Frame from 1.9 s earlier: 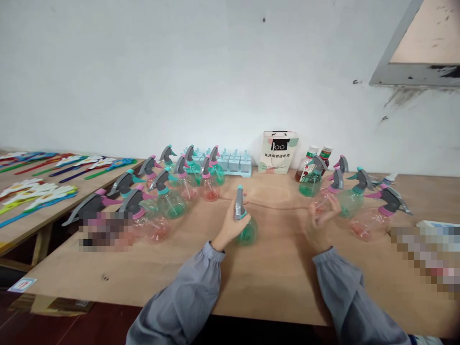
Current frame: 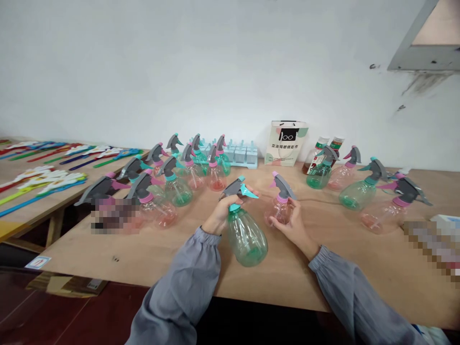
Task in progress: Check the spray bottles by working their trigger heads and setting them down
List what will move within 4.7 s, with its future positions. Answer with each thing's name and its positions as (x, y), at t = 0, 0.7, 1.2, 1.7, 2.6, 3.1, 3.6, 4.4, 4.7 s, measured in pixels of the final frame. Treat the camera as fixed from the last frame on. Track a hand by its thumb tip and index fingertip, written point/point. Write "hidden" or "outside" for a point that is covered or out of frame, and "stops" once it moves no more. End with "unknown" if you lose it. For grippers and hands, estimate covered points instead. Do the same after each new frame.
green spray bottle with grey and teal trigger: (245, 228) (243, 220) (224, 206) (202, 195) stops
pink spray bottle with grey and pink trigger: (280, 206) (280, 206) (279, 206) (278, 206) (273, 209) (256, 217) (255, 224) (249, 221) (246, 236)
green spray bottle with grey and teal trigger: (320, 172) (320, 172) (320, 172) (320, 172) (320, 172) (320, 172) (310, 186) (291, 212) (291, 212)
left hand: (241, 202)/(247, 193) (236, 195)/(240, 190) (223, 187)/(226, 181) (205, 177)/(205, 174) (278, 215)/(260, 185) (265, 205)/(260, 184) (272, 214)/(279, 196) (227, 176)/(243, 181) (227, 178)/(247, 190)
right hand: (271, 217)/(287, 198) (271, 217)/(285, 198) (271, 217)/(285, 197) (271, 217)/(285, 197) (266, 225)/(275, 201) (316, 176)/(336, 169) unknown

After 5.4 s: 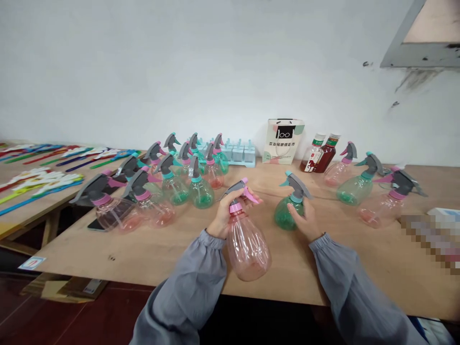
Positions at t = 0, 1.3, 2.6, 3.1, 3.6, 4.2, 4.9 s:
pink spray bottle with grey and pink trigger: (246, 238) (239, 217) (185, 207) stops
green spray bottle with grey and teal trigger: (289, 208) (289, 207) (285, 211) (260, 222) (248, 224) (245, 229) (245, 227)
pink spray bottle with grey and pink trigger: (383, 206) (383, 206) (383, 206) (383, 206) (344, 205) (307, 204) (306, 204)
right hand: (288, 204)/(289, 197) (288, 203)/(290, 199) (281, 210)/(286, 198) (262, 227)/(267, 201) unknown

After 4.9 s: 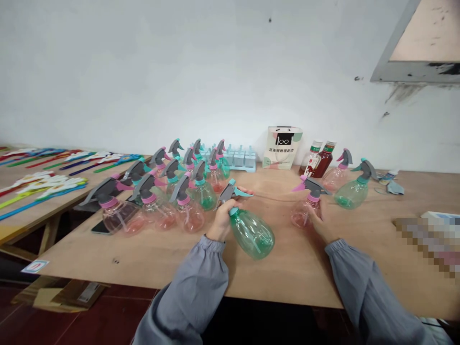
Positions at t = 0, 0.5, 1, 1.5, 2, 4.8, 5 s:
green spray bottle with grey and teal trigger: (249, 228) (251, 228) (250, 231) (243, 213) (241, 185) (242, 163) (242, 163)
pink spray bottle with grey and pink trigger: (305, 208) (305, 207) (305, 208) (306, 207) (305, 209) (253, 232) (253, 227)
green spray bottle with grey and teal trigger: (354, 190) (354, 190) (354, 190) (354, 190) (354, 190) (303, 198) (302, 199)
left hand: (240, 204)/(243, 196) (241, 205)/(242, 198) (239, 207)/(238, 202) (248, 197)/(245, 185) (248, 192)/(235, 177) (257, 192)/(255, 203) (257, 193)/(257, 199)
right hand: (308, 203)/(307, 199) (307, 203)/(307, 199) (307, 203)/(307, 200) (309, 203)/(308, 198) (306, 205)/(305, 200) (298, 206)/(307, 192) (297, 207)/(304, 192)

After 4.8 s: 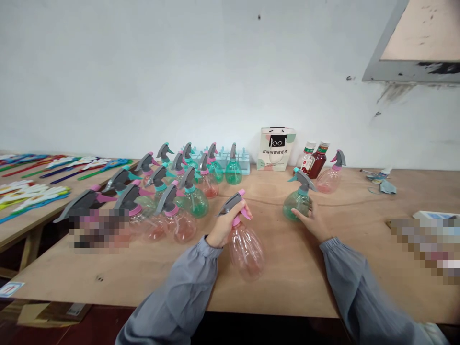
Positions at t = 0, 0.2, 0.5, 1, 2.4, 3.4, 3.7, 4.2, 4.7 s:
pink spray bottle with grey and pink trigger: (245, 243) (245, 238) (244, 240) (242, 217) (231, 172) stops
green spray bottle with grey and teal trigger: (298, 200) (297, 201) (294, 203) (294, 205) (274, 215) (247, 231) (243, 226) (245, 238) (244, 240)
pink spray bottle with grey and pink trigger: (331, 176) (331, 176) (331, 176) (331, 176) (331, 176) (319, 180) (287, 208) (281, 213) (279, 214)
left hand: (248, 200)/(247, 211) (248, 202)/(249, 207) (246, 198)/(249, 206) (245, 191)/(247, 195) (285, 223)/(265, 191) (249, 204)/(250, 200) (244, 197)/(244, 195) (243, 197)/(243, 204) (243, 201)/(242, 211)
right hand: (293, 209)/(301, 195) (292, 211)/(299, 195) (290, 212)/(297, 196) (289, 213)/(297, 197) (264, 232)/(277, 211) (307, 187)/(318, 181) (280, 216)/(290, 203) (275, 221)/(285, 204) (274, 222)/(284, 204)

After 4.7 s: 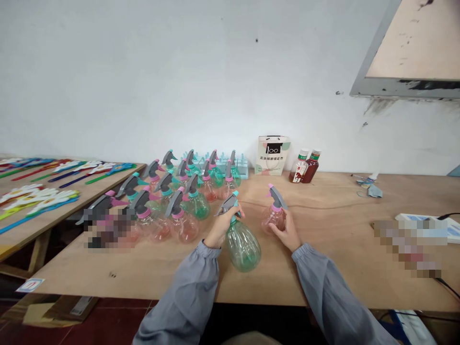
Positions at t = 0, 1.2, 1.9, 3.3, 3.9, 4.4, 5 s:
green spray bottle with grey and teal trigger: (241, 240) (222, 210) (226, 206) (229, 209) (229, 208) (231, 209) (233, 210)
pink spray bottle with grey and pink trigger: (274, 217) (274, 216) (275, 218) (258, 222) (256, 215) (284, 199) (318, 193)
left hand: (241, 206)/(240, 214) (228, 193)/(226, 190) (234, 214)/(220, 199) (236, 215)/(225, 201) (237, 217)/(225, 201) (237, 220)/(225, 201) (239, 221)/(229, 200)
right hand: (269, 224)/(278, 208) (273, 217)/(283, 197) (270, 205)/(264, 196) (264, 200)/(259, 192) (261, 199)/(258, 193) (287, 181)/(285, 178) (319, 176)/(323, 175)

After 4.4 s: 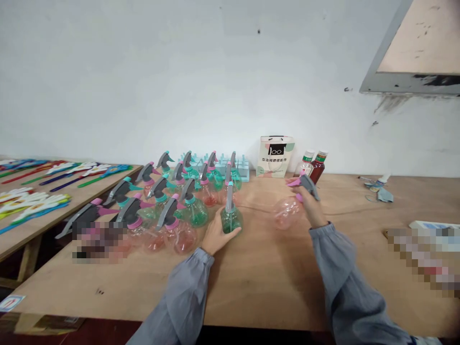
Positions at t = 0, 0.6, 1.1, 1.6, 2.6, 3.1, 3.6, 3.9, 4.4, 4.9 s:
pink spray bottle with grey and pink trigger: (229, 181) (229, 181) (229, 181) (229, 181) (230, 188) (230, 209) (232, 211) stops
green spray bottle with grey and teal trigger: (231, 216) (233, 216) (233, 215) (238, 217) (267, 227) (268, 221) (272, 227) (271, 231) (268, 228) (268, 225)
pink spray bottle with grey and pink trigger: (291, 208) (327, 199) (325, 191) (323, 187) stops
left hand: (238, 228)/(225, 206) (240, 229)/(229, 205) (240, 228)/(227, 204) (240, 229)/(234, 205) (238, 188)/(231, 179) (236, 216)/(230, 205) stops
right hand: (293, 186)/(291, 182) (327, 179)/(331, 178) (317, 197)/(336, 194) (321, 198)/(339, 192) (268, 210)/(261, 198) (271, 194)/(268, 186) (273, 200)/(270, 191) (274, 204)/(268, 196) (272, 202)/(267, 193) (273, 200)/(269, 192)

